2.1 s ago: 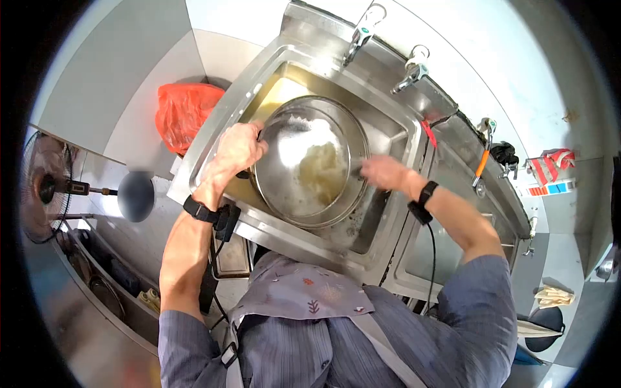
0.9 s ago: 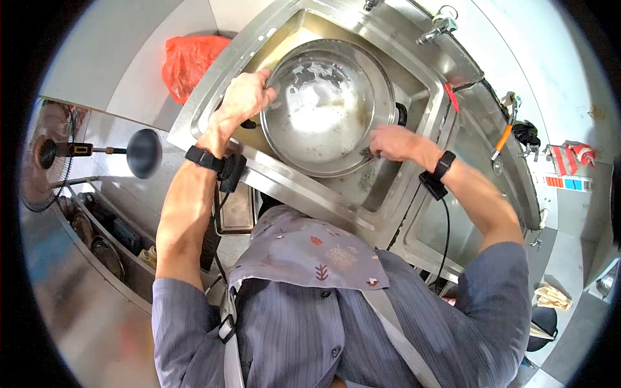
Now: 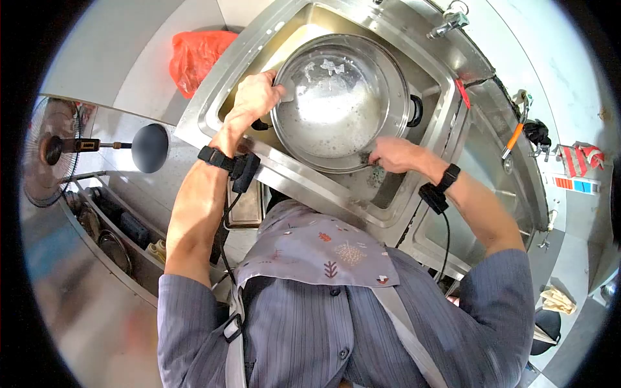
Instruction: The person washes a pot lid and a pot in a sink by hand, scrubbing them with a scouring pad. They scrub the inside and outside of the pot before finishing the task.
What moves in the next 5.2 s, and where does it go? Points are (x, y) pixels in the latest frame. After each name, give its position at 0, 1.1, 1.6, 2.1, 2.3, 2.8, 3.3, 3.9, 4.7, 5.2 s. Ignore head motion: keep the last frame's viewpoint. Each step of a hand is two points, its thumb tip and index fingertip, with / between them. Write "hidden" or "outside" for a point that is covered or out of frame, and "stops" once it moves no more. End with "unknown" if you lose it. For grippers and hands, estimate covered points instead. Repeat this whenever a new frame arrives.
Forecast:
stainless steel pot with black handles: (340, 104) (342, 97) (344, 93) (346, 91) (345, 90) (345, 89) (342, 84) (341, 78) (357, 88) (367, 98)
steel wool scouring pad: (367, 156) (370, 150) (373, 145) (394, 129) (393, 129) (378, 142) (378, 135) (401, 92) (347, 126) (369, 117)
left hand: (280, 86)/(275, 79) (281, 88)/(276, 83) (284, 84)/(279, 79) (286, 81)/(282, 76) (286, 80)/(282, 75) (286, 78)/(280, 73) (283, 77)/(276, 74) (281, 78)/(271, 80) (287, 69)/(268, 65) (333, 46)/(333, 40)
right hand: (374, 162)/(366, 159) (387, 152)/(378, 151) (391, 149)/(391, 148) (403, 136)/(401, 135) (405, 135)/(396, 133) (398, 146)/(382, 141) (394, 142)/(382, 133) (408, 100)/(403, 92) (363, 141)/(357, 135) (362, 109)/(363, 96)

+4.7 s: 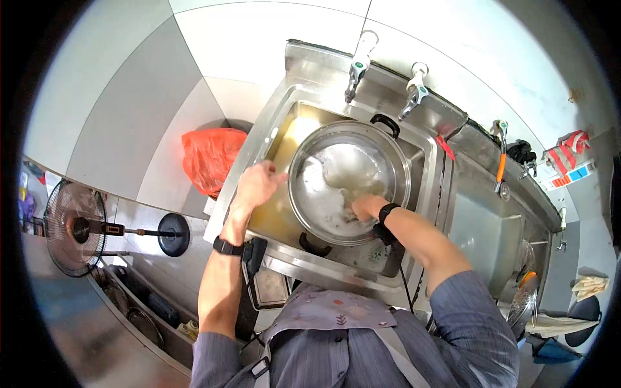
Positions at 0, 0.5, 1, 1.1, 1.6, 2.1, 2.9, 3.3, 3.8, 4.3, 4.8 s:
stainless steel pot with black handles: (349, 182) (361, 185) (363, 185) (359, 184) (355, 186) (356, 190) (357, 199) stops
steel wool scouring pad: (350, 210) (365, 203) (359, 188) (357, 182) (338, 206) (314, 179) (307, 211) (310, 222) (315, 210) (304, 203) (313, 168)
left hand: (290, 179)/(273, 175) (323, 145)/(322, 137) (310, 187)/(303, 188) (306, 189)/(298, 190) (300, 180)/(298, 181) (299, 152)/(298, 156) (296, 159)/(297, 167) (293, 165)/(292, 174) (291, 172)/(290, 182) (282, 176)/(290, 189) (289, 175)/(292, 187)
right hand: (366, 220)/(361, 215) (358, 198)/(357, 184) (357, 178)/(355, 169) (353, 176)/(350, 164) (350, 212)/(335, 200) (313, 184)/(311, 173) (304, 216)/(306, 200) (313, 241)/(308, 229) (312, 214)/(312, 204) (300, 198)/(304, 196) (309, 167)/(313, 167)

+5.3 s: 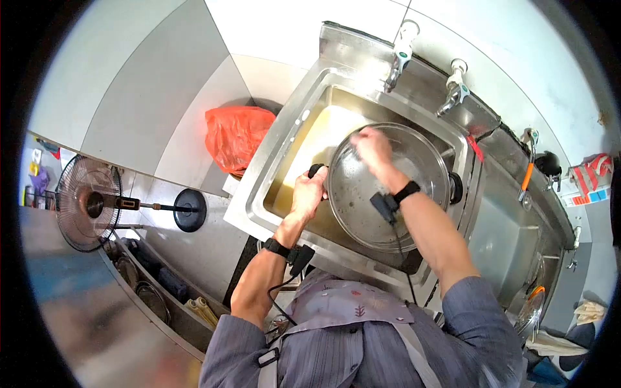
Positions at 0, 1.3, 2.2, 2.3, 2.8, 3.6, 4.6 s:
steel wool scouring pad: (356, 147) (338, 183) (403, 135) (383, 133) (383, 132) (338, 193) (392, 245)
right hand: (348, 140)/(352, 143) (334, 164)/(337, 165) (410, 121)/(408, 123) (385, 119)/(385, 121) (377, 118)/(377, 122) (336, 193)/(337, 189) (394, 246)/(393, 242)

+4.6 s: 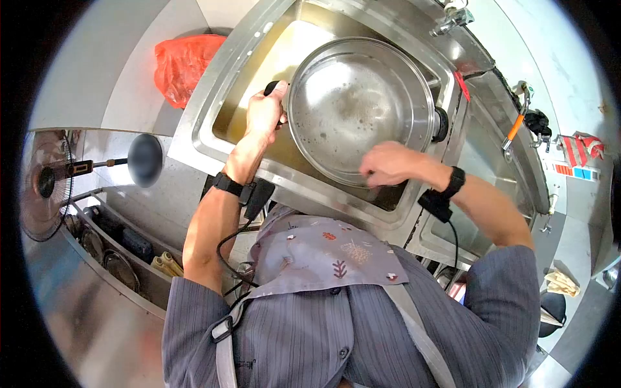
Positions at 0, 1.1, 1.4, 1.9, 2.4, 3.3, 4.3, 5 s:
stainless steel pot with black handles: (361, 112) (359, 114) (358, 114) (360, 110) (364, 100) (361, 108) (371, 90) (366, 98)
steel wool scouring pad: (369, 177) (415, 119) (375, 182) (421, 71) (350, 19) (314, 82) (296, 31) (309, 67)
left hand: (284, 80)/(285, 95) (285, 80)/(285, 93) (284, 80)/(284, 96) (287, 80)/(288, 96) (290, 82)/(294, 97) (254, 75)/(288, 76) (293, 89)/(296, 83) (294, 97)/(303, 89)
right hand: (371, 178)/(369, 173) (419, 137)/(420, 137) (387, 175)/(386, 174) (425, 98)/(426, 95) (334, 33)/(338, 28) (309, 100)/(310, 81) (299, 45)/(298, 32) (308, 67)/(313, 57)

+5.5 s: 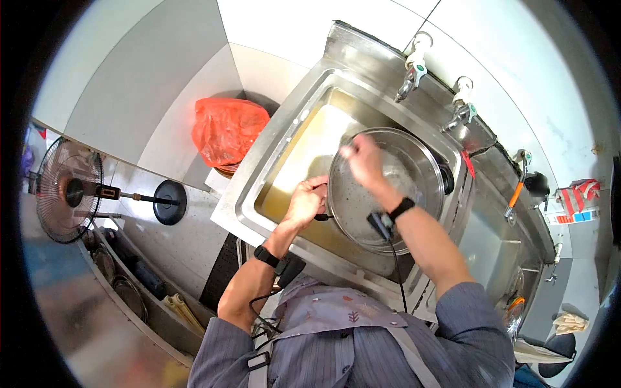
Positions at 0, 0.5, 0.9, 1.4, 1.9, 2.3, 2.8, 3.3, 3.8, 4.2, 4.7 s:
stainless steel pot with black handles: (385, 190) (387, 188) (384, 186) (386, 189) (386, 192) (388, 190) (389, 189) (381, 198) (380, 205) stops
steel wool scouring pad: (348, 148) (383, 128) (353, 179) (339, 183) (341, 163) (343, 164) (358, 153) (343, 220) (331, 205) (336, 191) (338, 205)
left hand: (327, 186)/(336, 179) (326, 185)/(337, 177) (322, 183)/(331, 175) (325, 186)/(328, 177) (324, 184)/(326, 171) (327, 188)/(331, 173) (333, 194)/(336, 174) (321, 210)/(324, 199) (323, 218)/(322, 185) (333, 221)/(327, 184) (330, 217)/(327, 194)
right hand: (346, 148)/(353, 145) (369, 127)/(378, 131) (353, 180)/(354, 171) (339, 183)/(341, 174) (343, 155)/(348, 164) (342, 154)/(346, 162) (353, 140)/(352, 150) (334, 210)/(337, 209) (328, 192)/(332, 193) (332, 175)/(335, 181) (331, 190)/(334, 193)

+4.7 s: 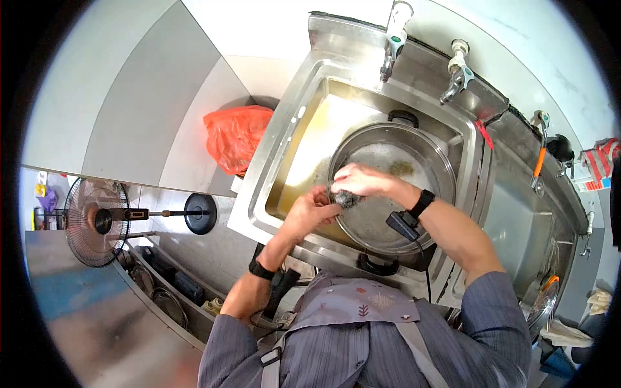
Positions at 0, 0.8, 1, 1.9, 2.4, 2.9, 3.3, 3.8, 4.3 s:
stainless steel pot with black handles: (392, 189) (392, 183) (392, 183) (392, 172) (392, 168) (391, 168) (397, 166) (396, 168) (386, 162)
steel wool scouring pad: (344, 197) (348, 168) (343, 187) (343, 182) (344, 179) (348, 172) (346, 138) (419, 142) (347, 194)
left hand: (337, 211)/(334, 187) (339, 207)/(335, 186) (337, 196)/(337, 175) (345, 192)/(341, 182) (343, 191)/(337, 180) (328, 163)/(314, 151) (324, 170)/(323, 169) (327, 176)/(325, 175) (321, 177)/(320, 170)
right hand: (335, 183)/(340, 186) (338, 156)/(342, 163) (333, 174)/(340, 180) (335, 163)/(337, 170) (334, 162)/(340, 168) (335, 160)/(339, 166) (345, 123)/(353, 129) (403, 149)/(408, 139) (344, 199)/(343, 189)

